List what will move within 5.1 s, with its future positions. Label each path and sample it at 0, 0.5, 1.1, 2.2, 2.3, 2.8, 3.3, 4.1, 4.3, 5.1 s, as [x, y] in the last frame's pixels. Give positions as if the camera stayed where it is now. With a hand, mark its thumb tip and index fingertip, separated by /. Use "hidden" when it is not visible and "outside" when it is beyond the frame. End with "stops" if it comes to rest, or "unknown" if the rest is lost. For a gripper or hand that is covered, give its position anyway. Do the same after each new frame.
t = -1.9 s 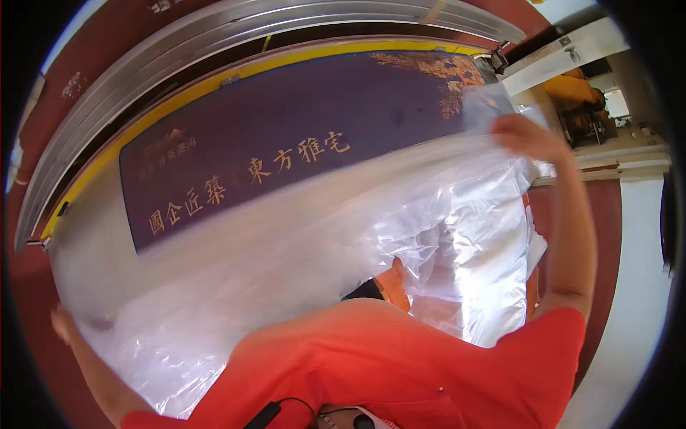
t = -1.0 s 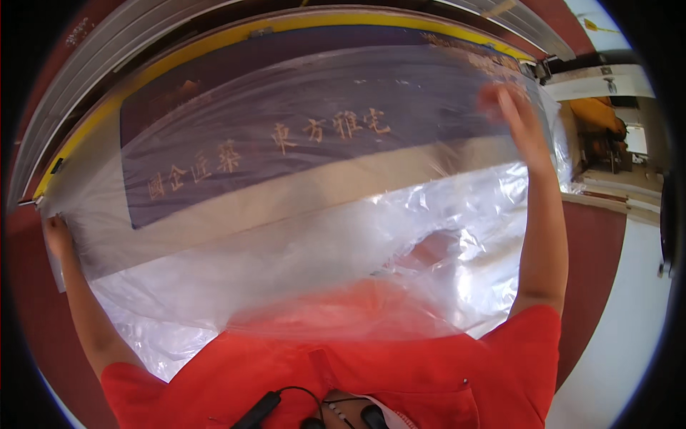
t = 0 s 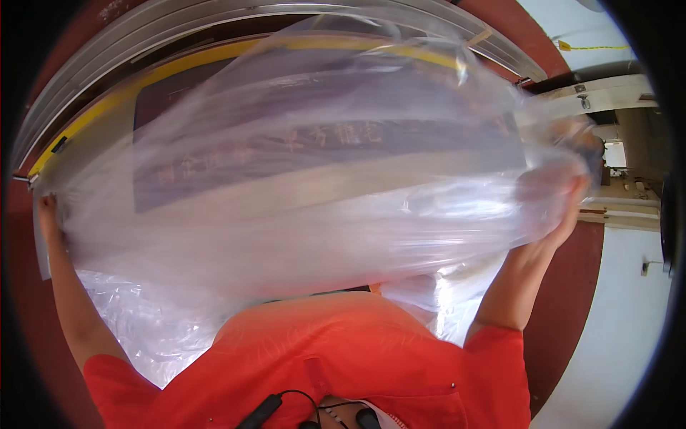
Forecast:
large translucent plastic bag: [311, 177] [295, 179] [291, 185] [253, 161] [252, 167] [242, 160] [303, 212] [358, 193] [307, 191] [343, 166]
left hand: [48, 197]/[48, 202] [47, 199]/[46, 204] [42, 219]/[42, 221] [42, 164]/[41, 175] [41, 165]/[40, 176] [29, 164]/[34, 163] [158, 99]/[157, 91] [339, 82]/[341, 82] [69, 183]/[71, 171] [46, 185]/[38, 182]
right hand: [510, 164]/[497, 158] [424, 107]/[448, 84] [457, 89]/[464, 89] [478, 71]/[475, 77] [478, 72]/[476, 77] [430, 40]/[433, 40] [301, 203]/[304, 142] [384, 121]/[405, 91] [326, 113]/[332, 96] [505, 138]/[519, 120]

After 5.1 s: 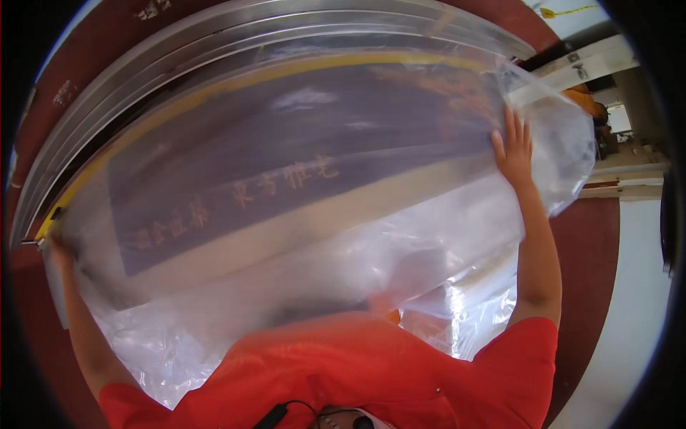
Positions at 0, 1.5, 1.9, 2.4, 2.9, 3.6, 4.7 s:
large translucent plastic bag: [316, 198] [187, 260] [206, 304] [267, 329] [278, 242] [252, 246] [245, 207]
left hand: [60, 236]/[53, 232] [65, 244]/[67, 244] [62, 245]/[64, 246] [66, 226]/[64, 226] [63, 243]/[61, 246] [66, 259]/[66, 262] [60, 194]/[62, 207]
right hand: [496, 136]/[509, 112] [100, 314]/[108, 333] [469, 211]/[418, 188] [572, 236]/[560, 223] [528, 185]/[531, 156] [441, 135]/[463, 116] [424, 48]/[431, 61]

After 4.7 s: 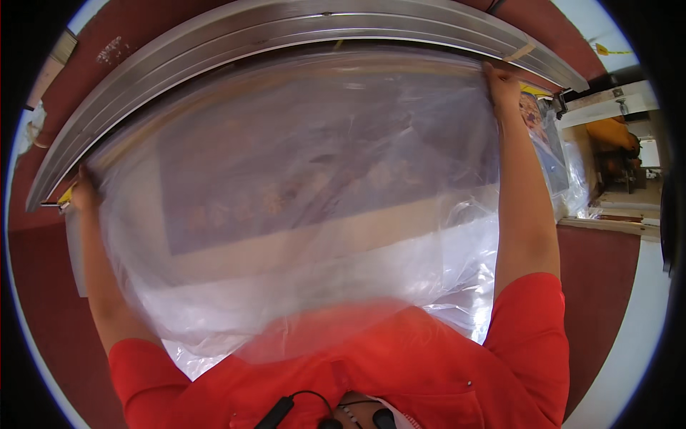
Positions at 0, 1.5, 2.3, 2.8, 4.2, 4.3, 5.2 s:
large translucent plastic bag: [300, 198] [351, 231] [298, 234] [323, 253] [303, 240] [301, 241] [292, 212]
left hand: [82, 165]/[83, 178] [395, 106]/[382, 108] [106, 177]/[101, 180] [110, 166]/[106, 169] [112, 233]/[111, 237] [112, 239]/[111, 244] [108, 135]/[111, 145]
right hand: [491, 63]/[494, 76] [423, 99]/[427, 106] [503, 256]/[502, 249] [514, 268]/[501, 254] [382, 163]/[394, 123] [381, 168]/[392, 129] [432, 55]/[443, 67]

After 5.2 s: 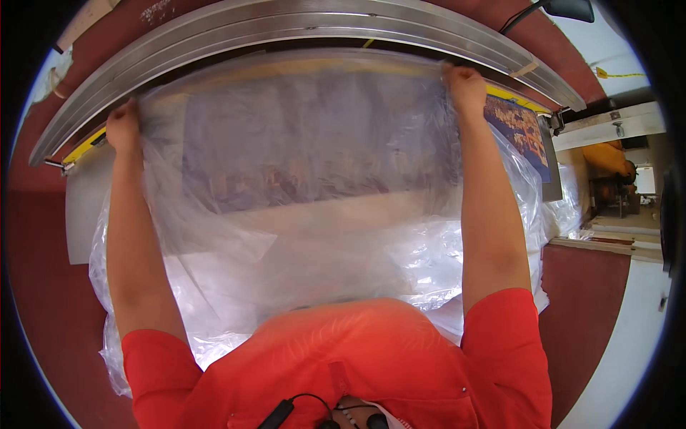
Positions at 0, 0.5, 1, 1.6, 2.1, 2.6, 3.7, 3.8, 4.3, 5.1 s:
large translucent plastic bag: [305, 193] [304, 192] [290, 198] [306, 288] [308, 315] [276, 322] [256, 224] [257, 226] [215, 244] [289, 260]
left hand: [130, 99]/[130, 110] [121, 118]/[124, 124] [102, 150]/[104, 159] [276, 203]/[269, 189] [250, 221]/[263, 210] unknown
right hand: [446, 66]/[454, 78] [464, 73]/[458, 78] [416, 72]/[424, 80] [298, 216]/[314, 204] [313, 268]/[295, 248] [495, 238]/[488, 226] [524, 128]/[528, 119] [526, 125]/[531, 117] [214, 315]/[211, 273] [551, 228]/[551, 218]

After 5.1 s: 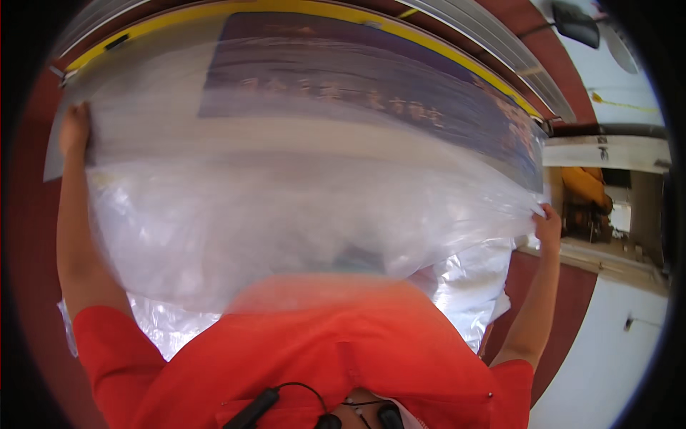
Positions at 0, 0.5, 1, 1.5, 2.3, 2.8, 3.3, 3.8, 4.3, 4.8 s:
large translucent plastic bag: [300, 182] [334, 168] [311, 172] [300, 168] [304, 132] [310, 141] [333, 131] [360, 158] [274, 160] [272, 162]
left hand: [83, 103]/[76, 108] [81, 107]/[75, 116] [70, 117]/[68, 126] [31, 148]/[40, 141] [112, 43]/[106, 57] [117, 33]/[121, 35] [148, 27]/[143, 26] [220, 92]/[207, 95] [82, 118]/[76, 129] [56, 163]/[56, 168]
right hand: [534, 216]/[535, 207] [509, 177]/[520, 164] [432, 113]/[448, 83] [457, 78]/[460, 82] [493, 77]/[491, 85] [489, 74]/[486, 80] [425, 64]/[422, 69] [467, 129]/[481, 112] [409, 115]/[425, 83] [426, 71]/[440, 63]

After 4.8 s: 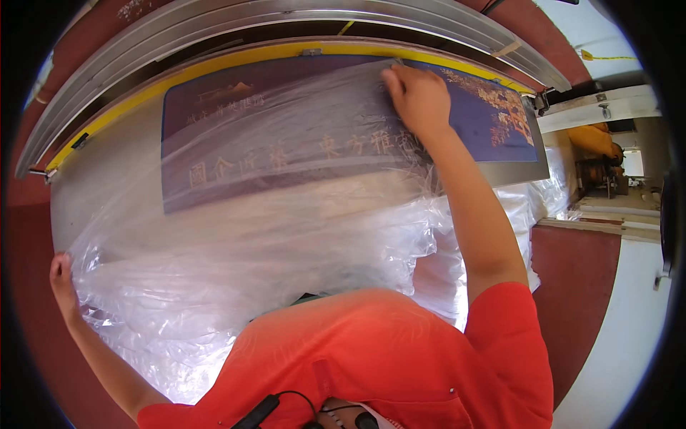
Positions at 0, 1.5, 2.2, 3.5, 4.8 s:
large translucent plastic bag: [257, 214] [263, 179] [222, 205] [182, 298] hidden
large translucent plastic bag: hidden hidden [476, 257] [465, 251] [368, 189]
left hand: [66, 260]/[68, 263] [50, 174]/[54, 169] [189, 303]/[193, 302] [158, 318]/[153, 306] unknown
right hand: [386, 82]/[401, 67] [459, 58]/[458, 66] [539, 97]/[527, 99] [465, 221]/[466, 220] [502, 137]/[512, 121]

